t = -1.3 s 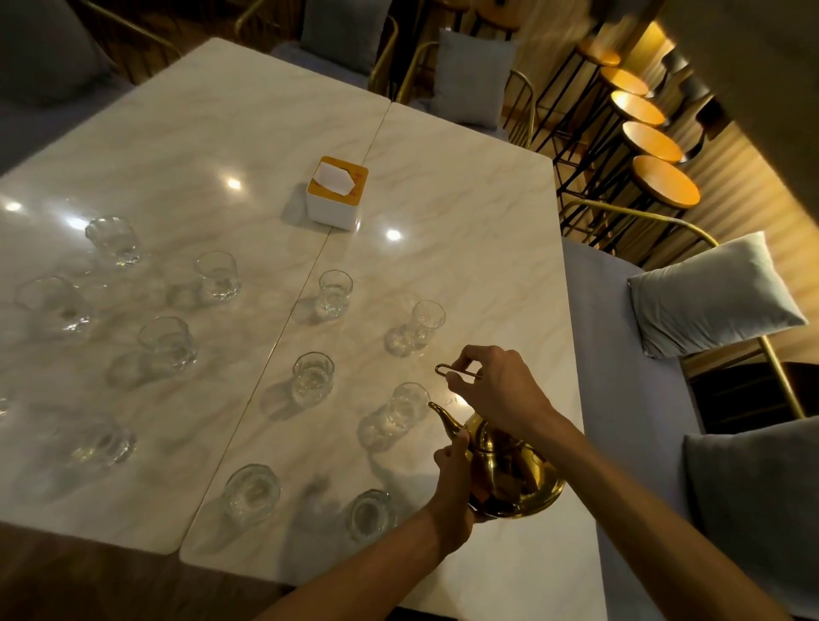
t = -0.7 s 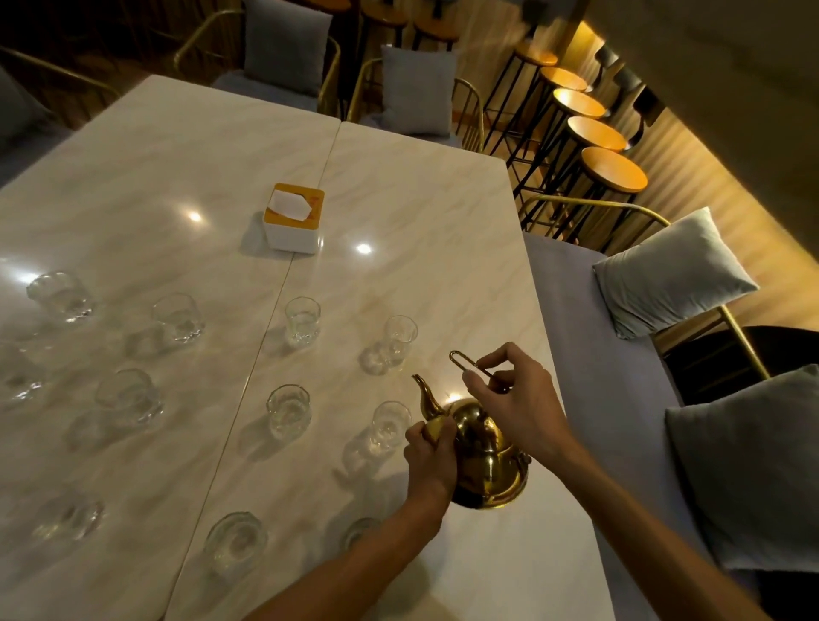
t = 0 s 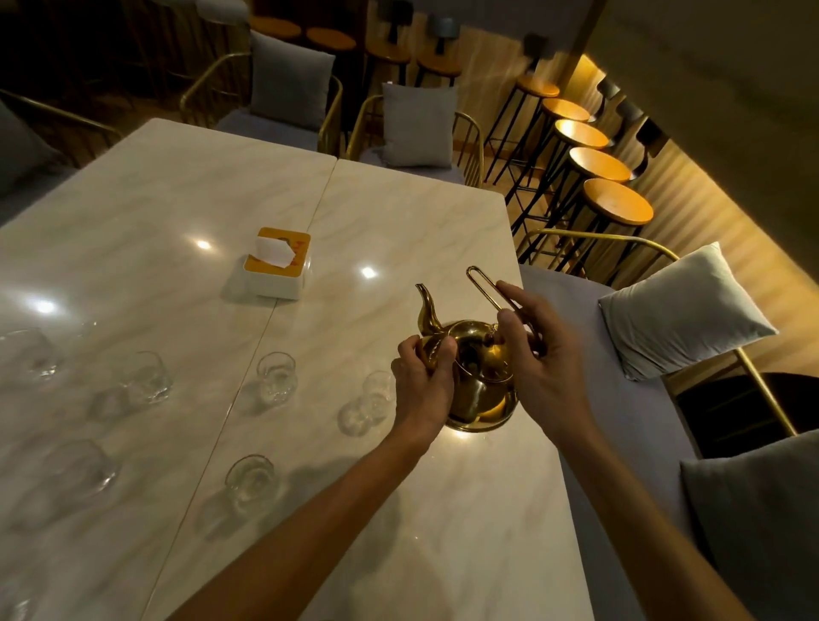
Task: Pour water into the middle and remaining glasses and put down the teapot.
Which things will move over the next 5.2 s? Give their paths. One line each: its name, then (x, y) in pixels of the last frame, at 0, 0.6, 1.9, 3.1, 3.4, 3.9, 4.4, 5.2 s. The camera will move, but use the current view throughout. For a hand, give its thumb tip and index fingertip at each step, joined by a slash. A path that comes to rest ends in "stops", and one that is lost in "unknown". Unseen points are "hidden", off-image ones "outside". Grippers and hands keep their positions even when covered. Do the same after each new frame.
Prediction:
gold metal teapot: (473, 376) (465, 402) (461, 409) (469, 389) (471, 388) (464, 392) (463, 393) (461, 405)
left hand: (450, 338)/(423, 333) (443, 373)/(423, 383) (431, 390)/(435, 407) (433, 378)/(455, 384) (435, 378)/(455, 386) (430, 382)/(449, 390) (428, 383)/(446, 392) (426, 387)/(444, 400)
right hand: (508, 312)/(503, 286) (457, 345)/(461, 332) (408, 349)/(409, 339) (396, 337)/(399, 323) (395, 336)/(398, 325) (388, 343)/(392, 333) (385, 344)/(390, 334) (394, 343)/(399, 333)

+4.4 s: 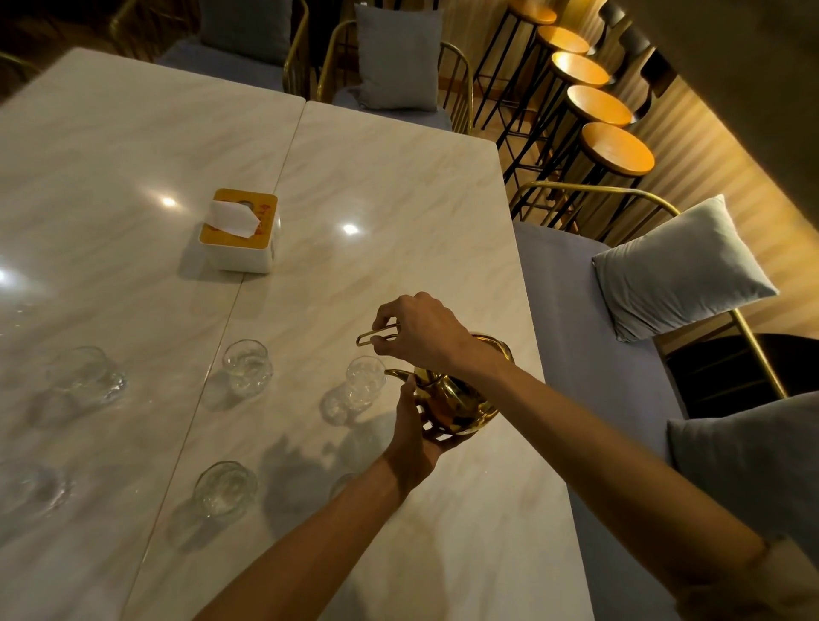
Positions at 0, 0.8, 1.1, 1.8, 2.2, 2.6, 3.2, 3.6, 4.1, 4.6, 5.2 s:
gold metal teapot: (461, 388) (459, 402) (455, 419) (419, 422) (268, 474) outside outside outside outside outside outside
left hand: (421, 376)/(441, 383) (419, 381)/(439, 392) (420, 388)/(418, 400) (387, 382)/(365, 379) (226, 421)/(214, 400) outside outside outside outside outside outside
right hand: (370, 337)/(375, 323) (380, 337)/(386, 323) (414, 346)/(417, 333) (421, 350)/(420, 349) (248, 398)/(242, 396) outside unknown

